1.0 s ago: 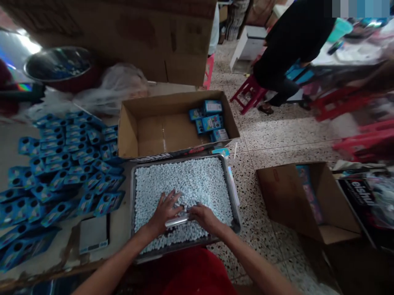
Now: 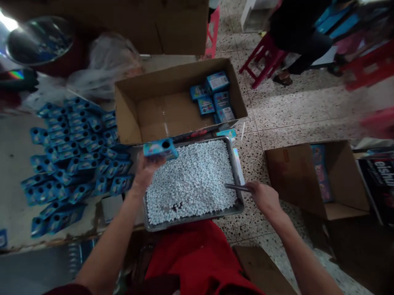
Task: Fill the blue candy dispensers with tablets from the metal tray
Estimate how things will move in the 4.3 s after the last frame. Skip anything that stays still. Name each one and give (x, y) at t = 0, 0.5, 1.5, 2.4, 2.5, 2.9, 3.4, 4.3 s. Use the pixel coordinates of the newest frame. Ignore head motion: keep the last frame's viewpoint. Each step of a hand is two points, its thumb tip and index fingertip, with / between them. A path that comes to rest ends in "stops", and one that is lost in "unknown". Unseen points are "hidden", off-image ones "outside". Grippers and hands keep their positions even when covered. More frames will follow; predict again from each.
narrow metal scoop: (238, 188) (196, 185) (181, 173) (179, 181) (176, 180) (183, 178) (190, 169) (202, 175)
blue candy dispenser: (160, 149) (167, 168) (170, 172) (161, 183) (161, 183) (164, 181) (151, 187) (151, 183)
left hand: (164, 155)/(158, 149) (170, 173)/(163, 170) (171, 176)/(169, 169) (157, 189)/(158, 182) (159, 189)/(159, 181) (161, 188)/(160, 179) (151, 194)/(148, 185) (152, 188)/(149, 179)
right hand: (251, 188)/(244, 188) (198, 184)/(197, 186) (193, 171)/(190, 173) (193, 176)/(191, 175) (190, 175)/(187, 175) (203, 175)/(199, 173) (190, 169)/(190, 168) (213, 172)/(211, 171)

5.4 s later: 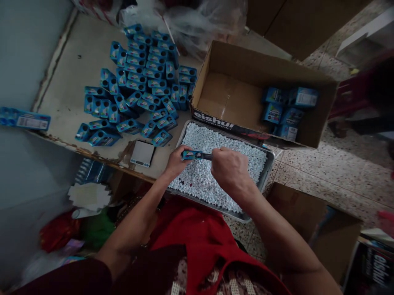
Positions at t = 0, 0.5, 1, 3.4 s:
narrow metal scoop: (207, 156) (231, 180) (233, 177) (233, 177)
right hand: (219, 159)/(214, 160) (246, 185)/(239, 184) (308, 159)/(302, 157) (282, 124)/(285, 118)

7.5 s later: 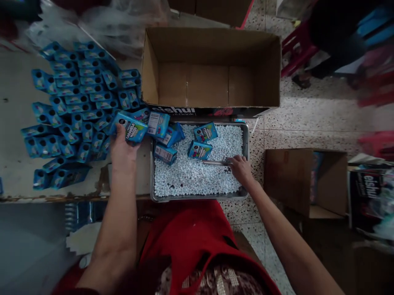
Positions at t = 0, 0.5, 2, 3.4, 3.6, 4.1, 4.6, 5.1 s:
narrow metal scoop: (216, 162) (215, 164) (190, 178) (199, 173) (195, 176) (212, 177) (195, 175) (203, 182)
blue candy dispenser: (129, 128) (166, 166) (172, 177) (178, 173) (177, 173) (160, 181) (168, 179) (178, 177)
left hand: (119, 121)/(120, 121) (175, 172)/(165, 164) (171, 180)/(173, 173) (177, 177)/(177, 169) (176, 176)/(177, 168) (164, 185)/(159, 177) (167, 183)/(166, 176) (176, 182)/(175, 174)
right hand: (232, 164)/(228, 161) (227, 163)/(223, 163) (205, 177)/(199, 176) (215, 172)/(210, 171) (209, 175)/(201, 173) (221, 180)/(220, 178) (212, 176)/(210, 174) (224, 188)/(217, 182)

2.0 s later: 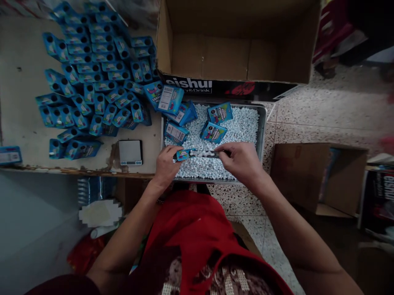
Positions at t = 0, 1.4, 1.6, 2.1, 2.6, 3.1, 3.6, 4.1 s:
narrow metal scoop: (204, 153) (213, 150) (211, 150) (222, 161) (208, 155) (218, 158) (217, 154) (212, 159)
blue candy dispenser: (183, 155) (189, 151) (189, 151) (171, 157) (179, 156) (189, 156) (174, 159) (188, 158)
left hand: (182, 158)/(184, 150) (189, 155)/(189, 146) (188, 154)/(189, 146) (175, 161)/(170, 153) (178, 161)/(177, 153) (187, 160)/(187, 152) (180, 165)/(174, 156) (186, 162)/(189, 154)
right hand: (221, 153)/(213, 152) (232, 148)/(226, 148) (227, 149)/(218, 147) (232, 164)/(231, 162) (226, 156)/(223, 154) (242, 164)/(233, 159) (219, 155)/(218, 155) (226, 159)/(220, 158)

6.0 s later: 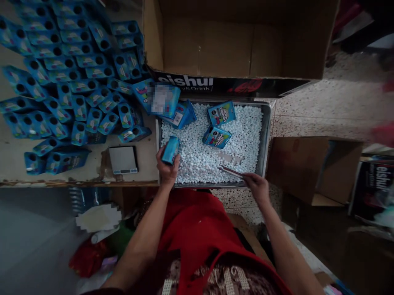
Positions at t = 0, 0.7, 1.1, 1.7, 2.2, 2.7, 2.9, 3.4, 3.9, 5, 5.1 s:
narrow metal scoop: (233, 172) (221, 163) (211, 162) (249, 172) (210, 149) (211, 155) (211, 159) (229, 165) (204, 156) (205, 151) (205, 151)
blue candy dispenser: (170, 151) (185, 149) (186, 158) (183, 148) (173, 154) (184, 154) (184, 154) (177, 153) (172, 156) (172, 159) (168, 159)
left hand: (180, 156)/(166, 147) (183, 155)/(185, 144) (180, 162)/(187, 152) (190, 155)/(183, 145) (181, 159)/(172, 150) (187, 158)/(184, 149) (188, 158)/(185, 149) (184, 158)/(177, 149) (177, 161)/(173, 151) (177, 163)/(173, 155) (174, 165)/(169, 156)
right hand: (247, 177)/(243, 175) (237, 165)/(234, 163) (230, 163)/(223, 161) (262, 179)/(259, 176) (222, 154)/(220, 152) (229, 155)/(222, 154) (225, 160)/(215, 158) (238, 169)/(235, 167) (224, 158)/(221, 155) unknown

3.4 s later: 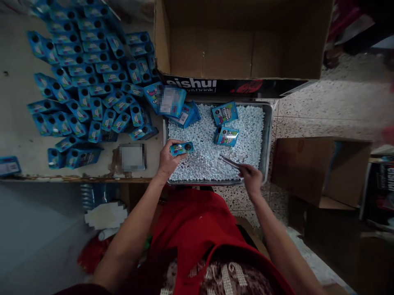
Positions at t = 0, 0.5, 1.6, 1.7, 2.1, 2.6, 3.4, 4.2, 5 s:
narrow metal scoop: (231, 162) (207, 152) (208, 148) (208, 148) (207, 155) (234, 163) (206, 157) (257, 163) (271, 136)
blue candy dispenser: (182, 148) (178, 152) (177, 154) (173, 155) (183, 156) (178, 157) (183, 156) (150, 139) (150, 139)
blue candy dispenser: (227, 137) (227, 137) (227, 137) (227, 137) (227, 137) (227, 137) (227, 137) (227, 137) (174, 150)
left hand: (188, 153)/(181, 145) (182, 157)/(178, 147) (182, 159)/(178, 151) (178, 160)/(174, 152) (185, 161)/(184, 152) (187, 161)/(182, 152) (185, 159)/(185, 151) unknown
right hand: (240, 166)/(237, 164) (226, 153)/(223, 151) unknown

